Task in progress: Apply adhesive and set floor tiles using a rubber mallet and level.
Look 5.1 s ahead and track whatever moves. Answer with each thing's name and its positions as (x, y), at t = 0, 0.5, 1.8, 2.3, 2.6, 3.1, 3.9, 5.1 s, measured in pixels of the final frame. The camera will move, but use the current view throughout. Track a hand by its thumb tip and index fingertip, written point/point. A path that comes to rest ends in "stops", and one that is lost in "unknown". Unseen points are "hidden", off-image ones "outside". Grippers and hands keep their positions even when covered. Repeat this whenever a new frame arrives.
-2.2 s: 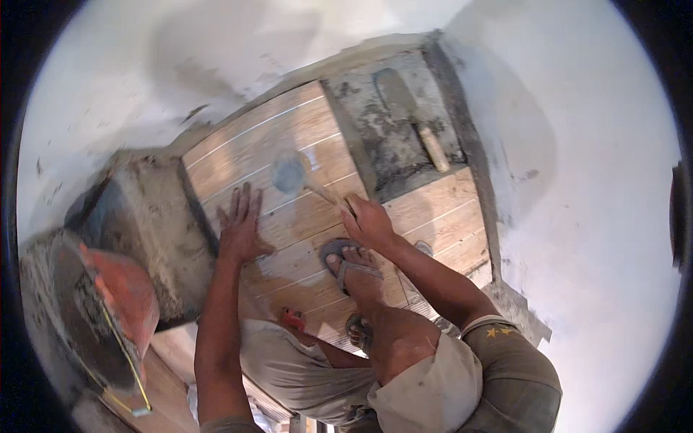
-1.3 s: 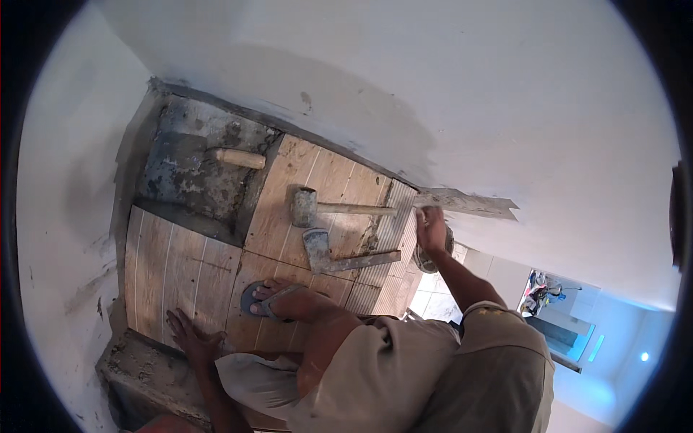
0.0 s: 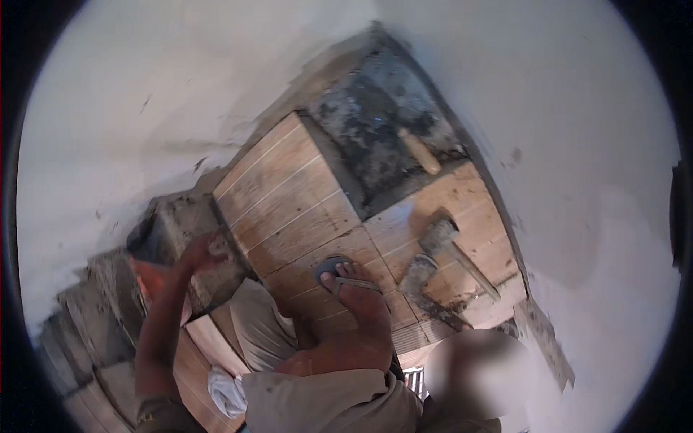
rubber mallet with wooden handle: (453, 251) (453, 251) (453, 251) (453, 251) (453, 251) (453, 251) (418, 228) (283, 208)
left hand: (228, 261)/(218, 231) (255, 253)/(247, 220) unknown
right hand: (448, 314)/(445, 312) (460, 324)/(464, 323) (353, 227)/(364, 208) (405, 177)/(426, 166) (419, 148)/(431, 135) (419, 146)/(436, 133) (396, 265)/(403, 253) (298, 236)/(307, 226)

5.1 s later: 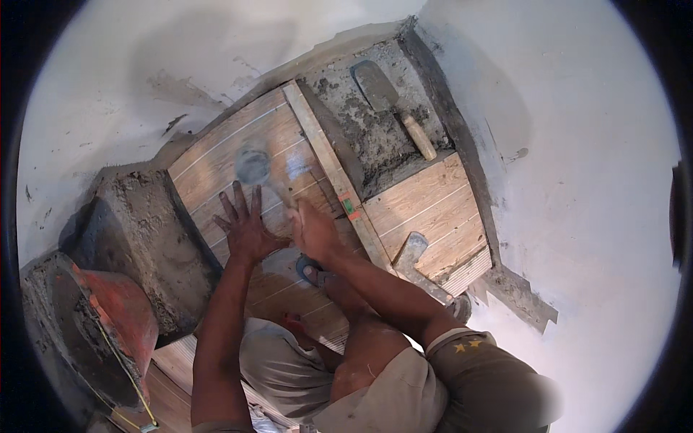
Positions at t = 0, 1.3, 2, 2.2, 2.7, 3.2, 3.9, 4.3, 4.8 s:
rubber mallet with wooden handle: (272, 185) (270, 179) (274, 171) (274, 176) (277, 174) (252, 181) (224, 172) (205, 199) (164, 223)
right hand: (290, 218)/(299, 206) (287, 208)/(297, 210) (288, 207)/(300, 210) (285, 217)/(295, 213) (291, 210)/(301, 211) (275, 215)/(283, 212) (291, 194)/(291, 204) (294, 200)/(298, 203) (288, 204)/(291, 213)

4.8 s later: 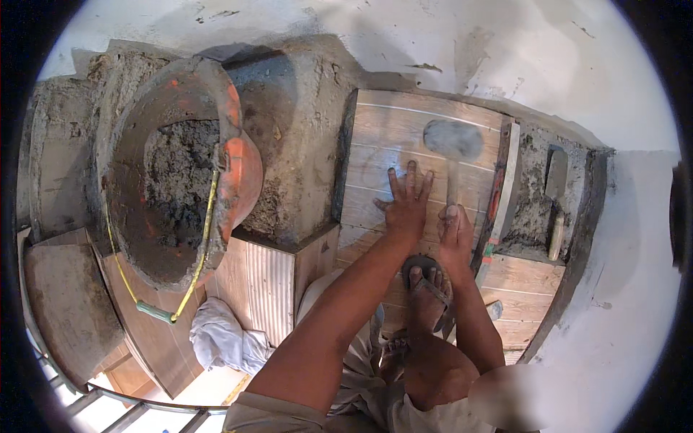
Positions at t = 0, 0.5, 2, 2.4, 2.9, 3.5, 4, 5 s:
rubber mallet with wooden handle: (453, 166) (451, 167) (420, 153) (429, 152) (413, 139) (388, 133) (399, 154) (408, 127)
left hand: (418, 208)/(430, 175) (416, 222)/(429, 174) (409, 224)/(413, 183) (413, 216)/(419, 180) (417, 235)/(423, 181) (416, 238)/(423, 184) (419, 235)/(424, 184) (418, 236)/(427, 177)
right hand: (452, 210)/(442, 217) (451, 204)/(446, 206) (424, 194)/(431, 194) (433, 189)/(437, 193) (426, 177)/(437, 174) (415, 168)/(429, 166) (425, 185)/(440, 180) (427, 156)/(438, 164)

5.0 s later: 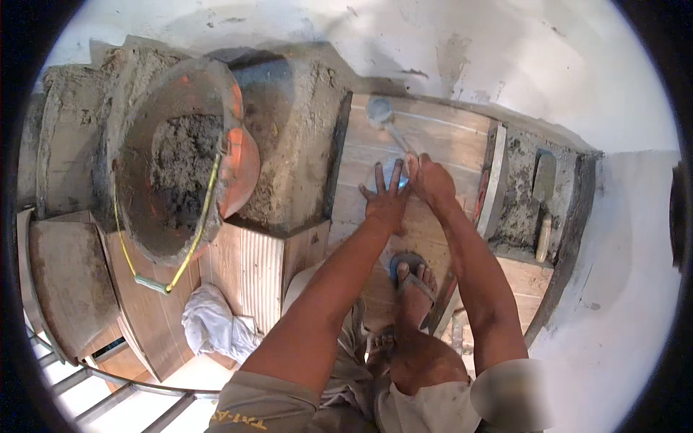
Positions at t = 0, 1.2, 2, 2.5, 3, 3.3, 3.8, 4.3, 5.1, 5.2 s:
rubber mallet with wooden handle: (393, 131) (425, 167) (435, 207) (443, 200) (431, 197) (432, 171) (424, 149) (416, 137) (430, 212) (430, 204)
right hand: (409, 158)/(421, 166) (422, 199)/(430, 206) (428, 239)/(432, 245) (435, 237)/(439, 238) (430, 228)/(435, 226) (427, 212)/(430, 216) (426, 190)/(429, 191) (424, 181)/(429, 184) (427, 250)/(432, 253) (424, 245)/(429, 250)

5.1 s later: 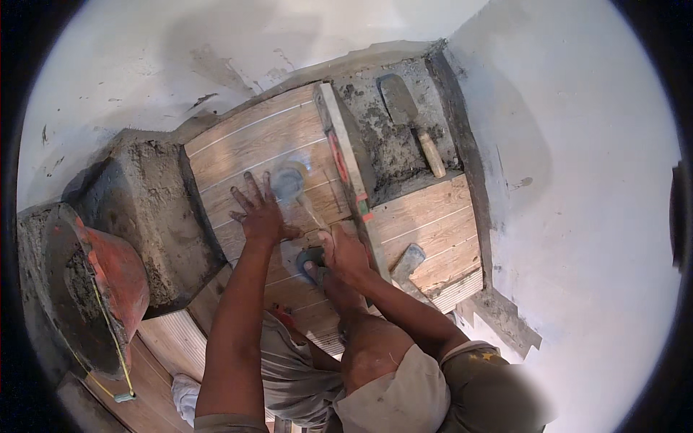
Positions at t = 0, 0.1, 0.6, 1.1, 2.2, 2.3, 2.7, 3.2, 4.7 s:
rubber mallet with wooden handle: (303, 201) (300, 194) (282, 164) (284, 140) (270, 156) (258, 152) (233, 151) (263, 156) hidden
long metal spirit level: (358, 202) (358, 202) (358, 202) (358, 202) (358, 202) (358, 202) (358, 202) (358, 202) (379, 187)
small red tape measure: (281, 314) (281, 314) (281, 314) (281, 314) (281, 314) (281, 314) (281, 314) (281, 314) (297, 315)
right hand: (320, 236)/(330, 235) (316, 233)/(326, 233) (299, 198)/(309, 200) (302, 176)/(309, 177) (293, 186)/(299, 185) (288, 179)/(299, 179) (273, 182)/(282, 178) (293, 185)/(304, 186) (393, 226)/(412, 201)

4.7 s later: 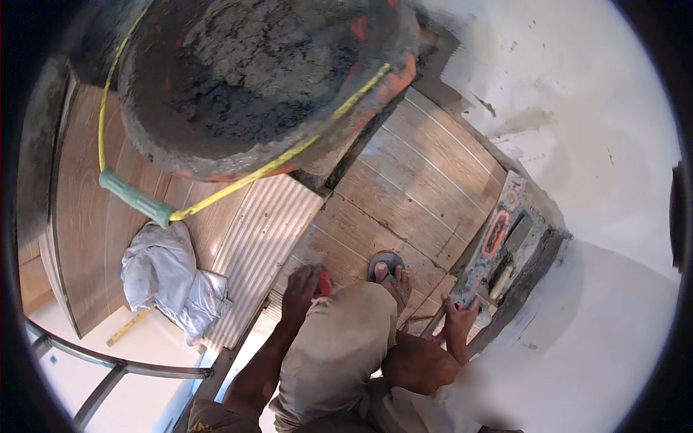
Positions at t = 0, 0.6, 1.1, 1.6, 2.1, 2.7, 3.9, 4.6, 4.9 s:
rubber mallet with wooden handle: hidden (468, 318) (468, 318) (468, 318) (468, 318) (475, 319) (476, 99) (471, 114) (478, 113)
long metal spirit level: (479, 271) (452, 279) (377, 204) (339, 177) (345, 182) stops
left hand: (321, 291)/(319, 269) (340, 284)/(338, 263) (312, 271)/(303, 254) (296, 274)/(296, 262) (345, 271)/(347, 256) (392, 234)/(398, 209) (423, 192)/(411, 146) stops
right hand: (446, 296)/(466, 292) (475, 301)/(485, 280) (391, 204)/(383, 189) (357, 170)/(345, 161) (447, 256)/(460, 249) (457, 322)/(480, 328) (443, 171)/(442, 175) (439, 177)/(444, 178) (439, 176)/(444, 179)

